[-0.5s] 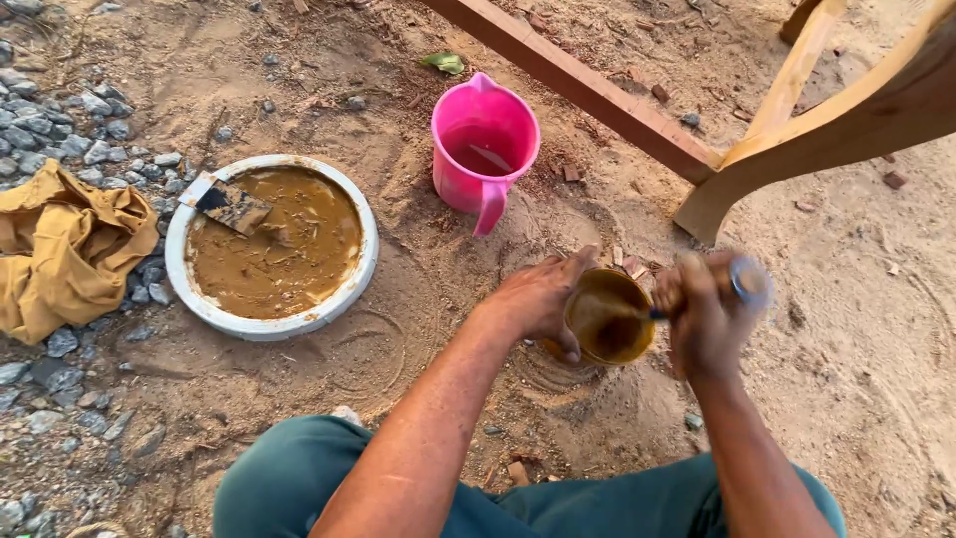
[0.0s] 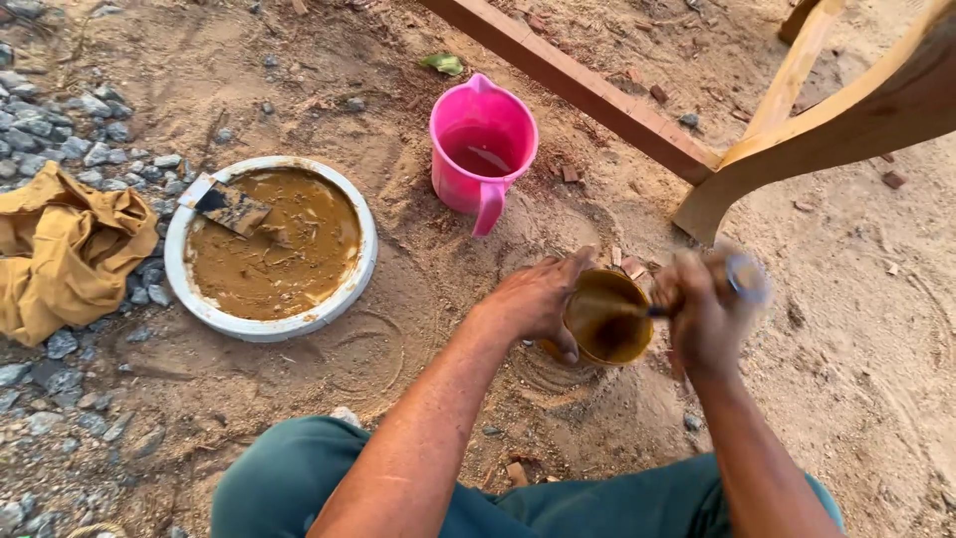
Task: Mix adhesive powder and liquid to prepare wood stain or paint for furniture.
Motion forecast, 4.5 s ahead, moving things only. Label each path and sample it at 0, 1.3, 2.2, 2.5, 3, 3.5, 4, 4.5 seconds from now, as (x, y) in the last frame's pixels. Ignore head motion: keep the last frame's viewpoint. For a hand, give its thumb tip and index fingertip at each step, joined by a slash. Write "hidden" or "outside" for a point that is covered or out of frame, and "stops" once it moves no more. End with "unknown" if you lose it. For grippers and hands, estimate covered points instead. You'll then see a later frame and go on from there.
wooden-handled stirring tool with metal cap: (705, 291) (653, 320) (636, 300) (696, 292) (695, 285) (696, 284) (696, 288) (669, 320)
right hand: (677, 274)/(680, 292) (631, 295)/(643, 307) (615, 268)/(624, 279) (671, 265)/(678, 272) (669, 256)/(684, 266) (672, 254)/(681, 268) (669, 263)/(682, 275) (642, 293)/(656, 302)

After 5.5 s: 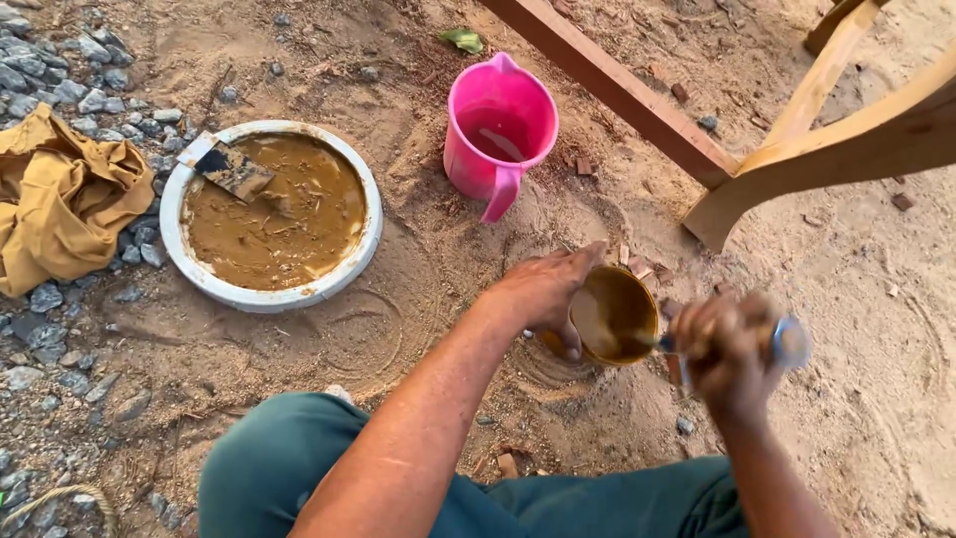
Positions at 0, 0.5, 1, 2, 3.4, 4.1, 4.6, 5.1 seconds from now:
wooden-handled stirring tool with metal cap: (727, 342) (727, 317) (725, 295) (698, 257) (658, 317) (667, 258) (650, 280) (675, 342)
right hand: (710, 305)/(721, 329) (710, 284)/(723, 302) (705, 260)/(724, 273) (682, 227)/(699, 239) (642, 288)/(655, 298) (645, 233)/(656, 242) (638, 253)/(646, 265) (664, 298)/(681, 307)

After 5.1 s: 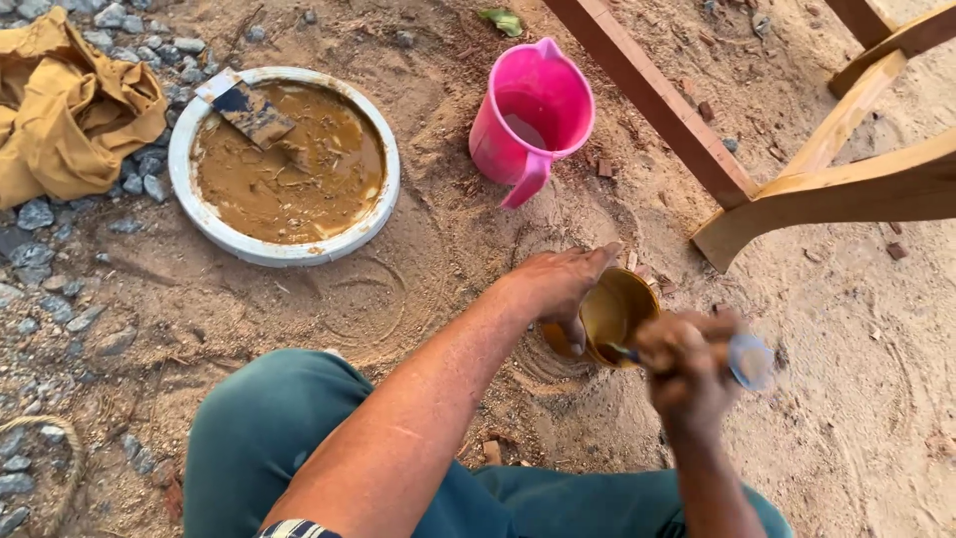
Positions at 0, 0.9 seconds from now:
wooden-handled stirring tool with metal cap: (693, 359) (724, 294)
right hand: (689, 314)/(705, 326) (715, 259)/(725, 276)

